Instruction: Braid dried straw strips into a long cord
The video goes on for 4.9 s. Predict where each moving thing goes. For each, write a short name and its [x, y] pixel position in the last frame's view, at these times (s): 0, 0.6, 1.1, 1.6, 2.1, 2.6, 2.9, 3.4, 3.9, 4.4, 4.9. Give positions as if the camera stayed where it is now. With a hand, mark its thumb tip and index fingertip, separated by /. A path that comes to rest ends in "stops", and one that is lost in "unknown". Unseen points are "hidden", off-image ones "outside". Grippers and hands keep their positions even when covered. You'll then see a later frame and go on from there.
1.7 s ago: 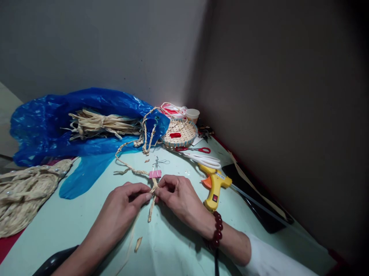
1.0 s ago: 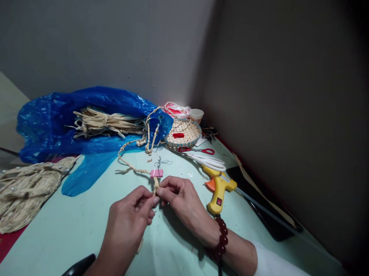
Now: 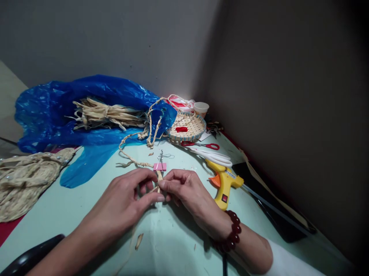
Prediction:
left hand: [162, 189]/[158, 188] [150, 179]/[152, 184] [145, 209]/[146, 217] [160, 186]/[156, 182] [160, 184]/[155, 181] [161, 185]/[156, 191] [158, 183]/[157, 191] [164, 191]/[162, 193] [157, 186]/[154, 197] [161, 184]/[159, 192] [166, 183]/[162, 188]
right hand: [160, 183]/[162, 191] [159, 187]/[162, 195] [160, 186]/[162, 194] [161, 187]/[161, 194] [163, 185]/[163, 191] [163, 184]/[166, 191] [163, 183]/[166, 192] [163, 183]/[166, 195] [163, 183]/[166, 190] [163, 182]/[166, 189] [167, 184]/[170, 190]

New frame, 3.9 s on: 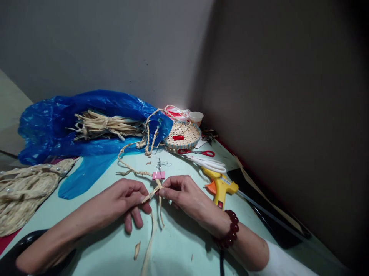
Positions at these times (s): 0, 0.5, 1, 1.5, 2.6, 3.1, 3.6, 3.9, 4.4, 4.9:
left hand: [154, 195]/[151, 207] [158, 192]/[156, 200] [163, 191]/[159, 196] [161, 193]/[158, 195] [163, 193]/[165, 181] [162, 198]/[155, 180] [167, 192]/[165, 200] [168, 193]/[162, 206] [166, 194]/[159, 204] [165, 191]/[159, 202]
right hand: [160, 192]/[162, 199] [160, 190]/[162, 198] [164, 193]/[166, 199] [162, 191]/[165, 200] [159, 192]/[150, 192] [164, 191]/[155, 189] [166, 198]/[166, 189] [166, 199]/[167, 194] [166, 200]/[166, 201] [170, 196]/[168, 204]

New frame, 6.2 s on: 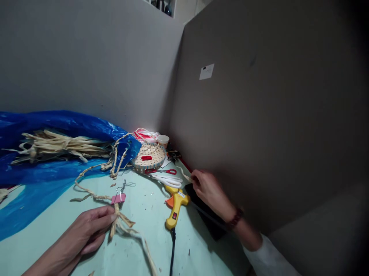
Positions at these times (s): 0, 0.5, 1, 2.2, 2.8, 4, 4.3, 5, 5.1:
dried straw strip: [193, 182] [150, 215] [154, 221] [152, 223] [172, 221] [163, 231] [164, 235] outside outside
left hand: [121, 209]/[115, 222] [122, 210]/[113, 221] [123, 210]/[115, 222] [124, 210]/[120, 218] [125, 210]/[120, 221] [126, 213]/[122, 219] [127, 211]/[125, 215] [124, 214]/[120, 213] [124, 216]/[121, 214]
right hand: [192, 181]/[190, 184] [132, 205]/[137, 200] [125, 197]/[128, 204] [130, 215]/[129, 217] [134, 216]/[131, 223] [111, 243]/[109, 241] [109, 246]/[107, 243] [114, 217]/[121, 225] [114, 218]/[118, 229]

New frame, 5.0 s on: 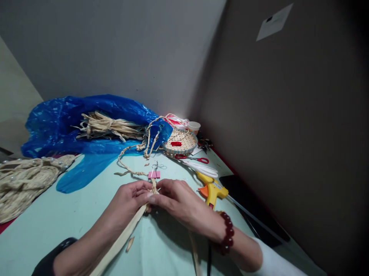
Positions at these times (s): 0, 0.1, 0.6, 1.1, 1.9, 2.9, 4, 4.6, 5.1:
dried straw strip: [122, 239] [123, 240] [121, 249] [134, 252] [199, 254] [117, 268] [116, 250] [148, 228] [134, 231]
left hand: [160, 193]/[156, 191] [161, 194]/[156, 192] [154, 195]/[152, 195] [152, 197]/[153, 195] [148, 222]/[162, 217] [159, 196]/[154, 211] [159, 194]/[151, 207] [159, 194]/[156, 208] [147, 195]/[142, 209]
right hand: [152, 193]/[157, 203] [151, 194]/[154, 206] [159, 199]/[157, 215] [157, 196]/[155, 207] [156, 197]/[152, 208] [167, 200]/[167, 210] [150, 222]/[151, 214] [165, 200]/[169, 214] [156, 175]/[157, 180]

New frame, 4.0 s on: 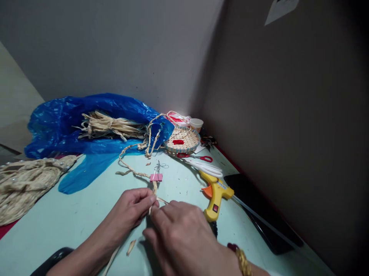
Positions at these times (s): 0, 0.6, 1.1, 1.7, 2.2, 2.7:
dried straw strip: [114, 255] [149, 231] [134, 234] [121, 233] [121, 230] [123, 226]
left hand: [159, 195]/[151, 208] [160, 195]/[157, 209] [148, 196]/[142, 210] [144, 197]/[137, 210] [143, 197]/[137, 208] [151, 192]/[145, 204]
right hand: [150, 225]/[152, 216] [166, 201]/[170, 216] [157, 175]/[158, 180] [152, 172]/[153, 174] [157, 179]/[154, 178] [156, 178]/[155, 178]

